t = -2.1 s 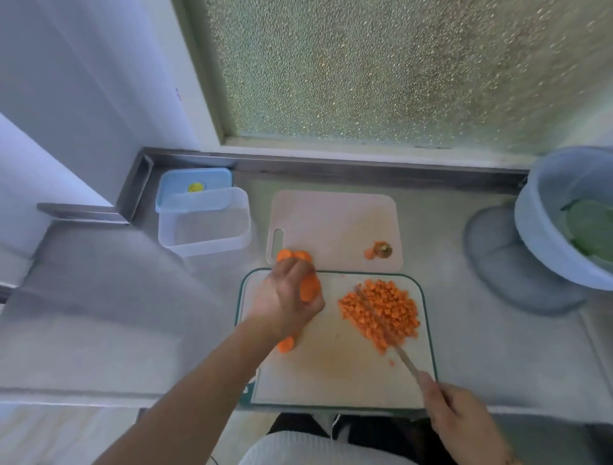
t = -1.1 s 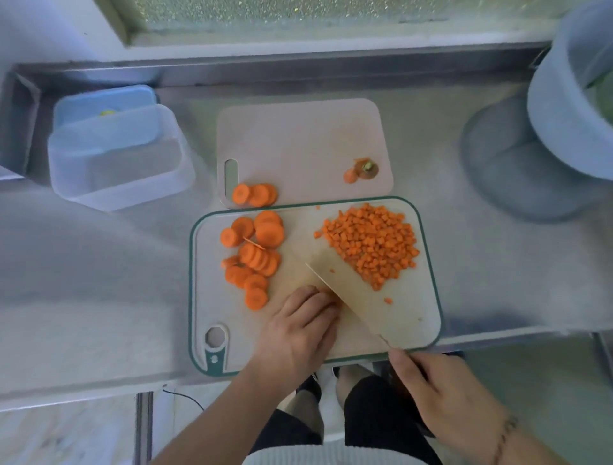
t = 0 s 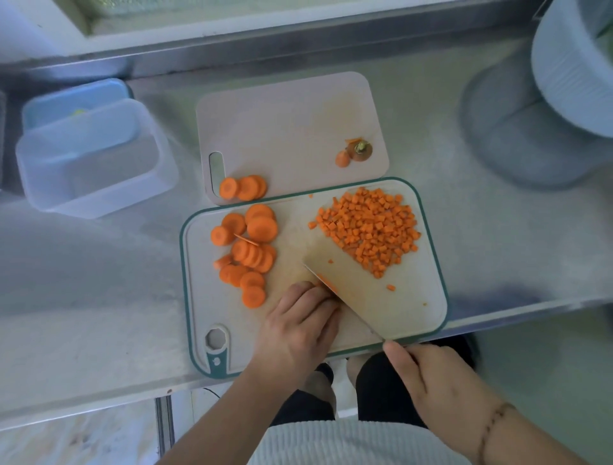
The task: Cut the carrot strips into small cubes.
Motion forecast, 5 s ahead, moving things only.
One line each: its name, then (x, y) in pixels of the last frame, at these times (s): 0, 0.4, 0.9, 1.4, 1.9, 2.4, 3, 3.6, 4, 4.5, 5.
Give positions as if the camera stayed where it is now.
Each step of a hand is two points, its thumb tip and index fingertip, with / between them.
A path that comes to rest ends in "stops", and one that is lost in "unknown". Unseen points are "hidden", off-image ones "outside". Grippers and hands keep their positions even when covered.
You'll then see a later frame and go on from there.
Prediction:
cleaver with black handle: (354, 307) (367, 327) (362, 332) (347, 317) (338, 319) (405, 308) (401, 316) (393, 347) (420, 348) (361, 306) (358, 294)
stack of carrot slices: (329, 290) (329, 290) (329, 290) (329, 290) (329, 290) (328, 298) (322, 305) (334, 304) (324, 299) stops
left hand: (332, 304)/(333, 298) (324, 308)/(328, 301) (321, 308)/(324, 306) (316, 310)/(319, 308) (317, 310)/(319, 311) (328, 308)/(335, 278) (329, 317)/(316, 285) (345, 314)/(330, 309) (322, 267)/(312, 277) (328, 319)/(321, 277) (341, 314)/(316, 282)
right hand: (394, 340)/(404, 382) (414, 364)/(447, 406) (407, 365)/(443, 413) (389, 349)/(416, 390) (378, 352)/(407, 394) (451, 346)/(487, 399) (484, 387)/(452, 354) (428, 368)/(469, 373) (461, 371)/(499, 388) (398, 340)/(419, 380) (396, 327)/(416, 374)

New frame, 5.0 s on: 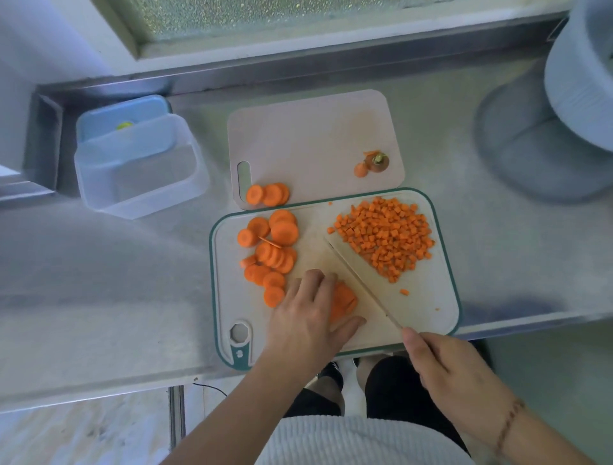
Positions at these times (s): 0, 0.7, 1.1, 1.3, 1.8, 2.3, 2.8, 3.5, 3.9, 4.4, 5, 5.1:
cleaver with black handle: (374, 295) (357, 290) (373, 326) (349, 299) (365, 330) (365, 337) (358, 330) (365, 330) (364, 337) (373, 329) (400, 274) (401, 267)
left hand: (357, 314)/(333, 284) (343, 307)/(345, 299) (343, 305)/(342, 301) (343, 305)/(342, 301) (336, 309)/(337, 308) (330, 312)/(332, 311) (324, 318)/(323, 317) (320, 316)/(323, 320) (304, 306)/(316, 312) (300, 310)/(304, 317) (297, 310)/(310, 299) (306, 301)/(318, 289)
right hand: (409, 326)/(427, 371) (390, 328)/(403, 365) (425, 365)/(438, 403) (388, 335)/(393, 371) (412, 364)/(421, 405) (412, 379)/(435, 416) (403, 365)/(433, 407) (409, 364)/(444, 406) (407, 375)/(439, 417) (419, 366)/(454, 402) (437, 283)/(465, 320) (439, 274)/(465, 311)

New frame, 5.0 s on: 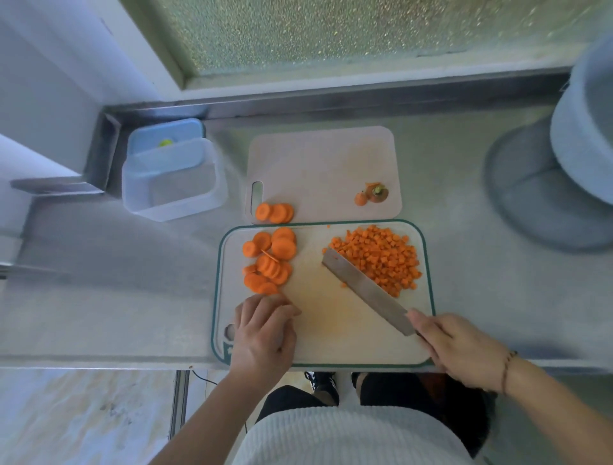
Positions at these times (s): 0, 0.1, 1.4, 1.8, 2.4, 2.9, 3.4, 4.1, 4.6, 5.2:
cleaver with black handle: (377, 299) (378, 293) (412, 309) (394, 300) (395, 270) (391, 264) (368, 278) (358, 283) (345, 331) (364, 317)
stack of carrot slices: hidden hidden hidden hidden hidden hidden hidden (282, 205) (317, 324) (334, 313)
left hand: (284, 319)/(295, 310) (292, 312)/(303, 303) (362, 270)/(365, 263) (351, 255)/(355, 253) (354, 226)/(334, 212) (300, 241)/(299, 224) (282, 206)/(285, 196) (286, 202)/(288, 190) (324, 338)/(320, 320) (340, 322)/(338, 318)
right hand: (407, 312)/(432, 350) (409, 303)/(434, 342) (489, 352)/(446, 308) (454, 334)/(438, 307) (426, 275)/(428, 333) (407, 298)/(416, 343) (383, 311)/(395, 364) (372, 317)/(386, 365) (369, 356)/(389, 404) (393, 340)/(425, 379)

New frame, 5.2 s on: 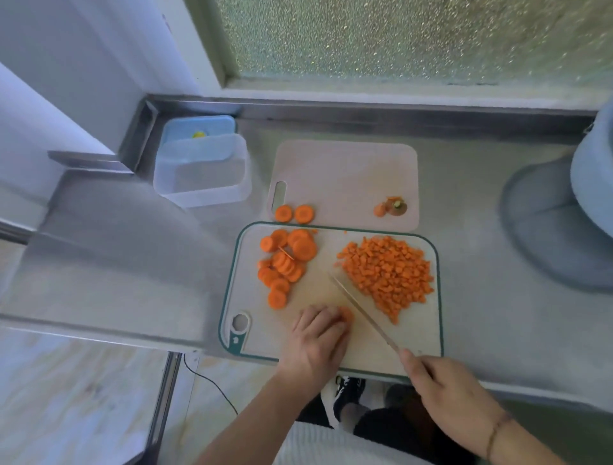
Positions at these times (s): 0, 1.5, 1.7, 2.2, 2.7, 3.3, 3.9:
cleaver with black handle: (374, 323) (370, 349) (359, 339) (361, 346) (393, 344) (368, 336) (385, 355)
left hand: (348, 327)/(346, 323) (334, 325)/(335, 325) (334, 326)/(337, 326) (333, 325)/(335, 327) (330, 322)/(337, 296) (342, 322)/(340, 309) (341, 314)/(338, 313)
right hand: (402, 348)/(429, 391) (407, 380)/(413, 422) (397, 368)/(400, 406) (397, 372)/(411, 416) (430, 375)/(459, 418) (398, 371)/(407, 402) (418, 381)/(453, 391)

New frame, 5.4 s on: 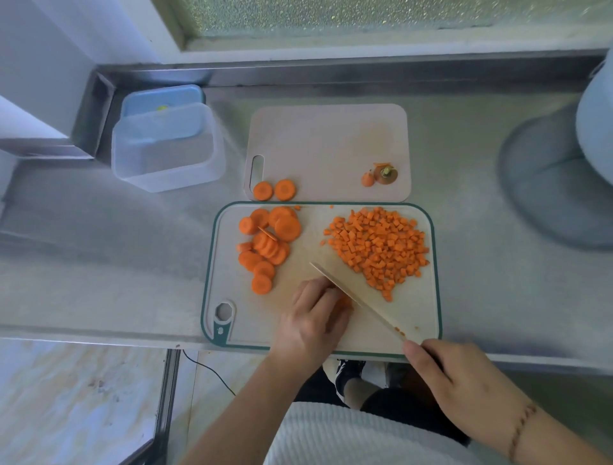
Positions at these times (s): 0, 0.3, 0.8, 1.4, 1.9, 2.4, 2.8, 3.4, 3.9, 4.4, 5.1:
cleaver with black handle: (368, 309) (372, 317) (370, 318) (369, 317) (355, 306) (349, 307) (356, 318) (378, 288) (384, 294) (395, 280) (396, 282)
stack of carrot slices: (341, 303) (339, 291) (339, 291) (339, 291) (339, 291) (339, 291) (334, 292) hidden hidden hidden hidden
stack of round carrot slices: (287, 228) (287, 228) (287, 228) (287, 228) (287, 228) (287, 228) (287, 228) (290, 228) (312, 276) (329, 280) (329, 280)
pile of diced carrot: (379, 247) (379, 247) (379, 247) (379, 247) (379, 247) (379, 247) (379, 247) (382, 243) (381, 243) (385, 236) (393, 234)
left hand: (342, 302)/(341, 289) (341, 299)/(342, 293) (337, 302)/(339, 297) (335, 301)/(334, 301) (322, 304)/(335, 299) (324, 294)/(329, 303) (300, 302)/(309, 302) (297, 239)/(284, 212) (307, 270)/(313, 268) (278, 245)/(294, 229) (373, 235)/(352, 244)
right hand: (409, 341)/(430, 379) (418, 350)/(423, 380) (416, 344)/(415, 383) (407, 345)/(420, 388) (392, 325)/(419, 366) (385, 334)/(406, 374) (400, 346)/(434, 383) (414, 310)/(429, 352) (439, 343)/(442, 350) (439, 319)/(464, 333) (425, 302)/(463, 317)

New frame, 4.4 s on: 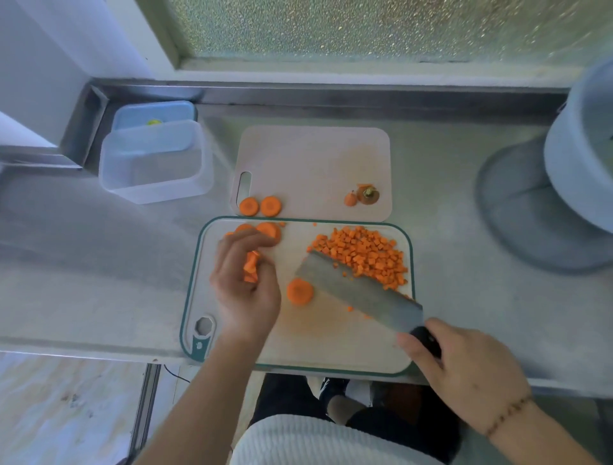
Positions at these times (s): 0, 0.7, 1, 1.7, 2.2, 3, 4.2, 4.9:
cleaver with black handle: (372, 299) (372, 301) (369, 305) (363, 298) (382, 279) (404, 276) (345, 337) (344, 340)
pile of diced carrot: (364, 255) (373, 253) (377, 256) (376, 255) (364, 262) (356, 269) stops
left hand: (259, 262)/(275, 246) (353, 254)/(334, 261) (386, 278)/(369, 248) (389, 259)/(371, 223) (309, 202)/(314, 187) (336, 279)/(332, 249) (319, 319)/(318, 313) (312, 321)/(312, 318)
right hand: (409, 339)/(436, 352) (398, 321)/(436, 336) (395, 321)/(429, 339) (381, 321)/(419, 330) (412, 301)/(426, 349) (434, 300)/(430, 357) (381, 371)/(404, 407) (384, 368)/(384, 398)

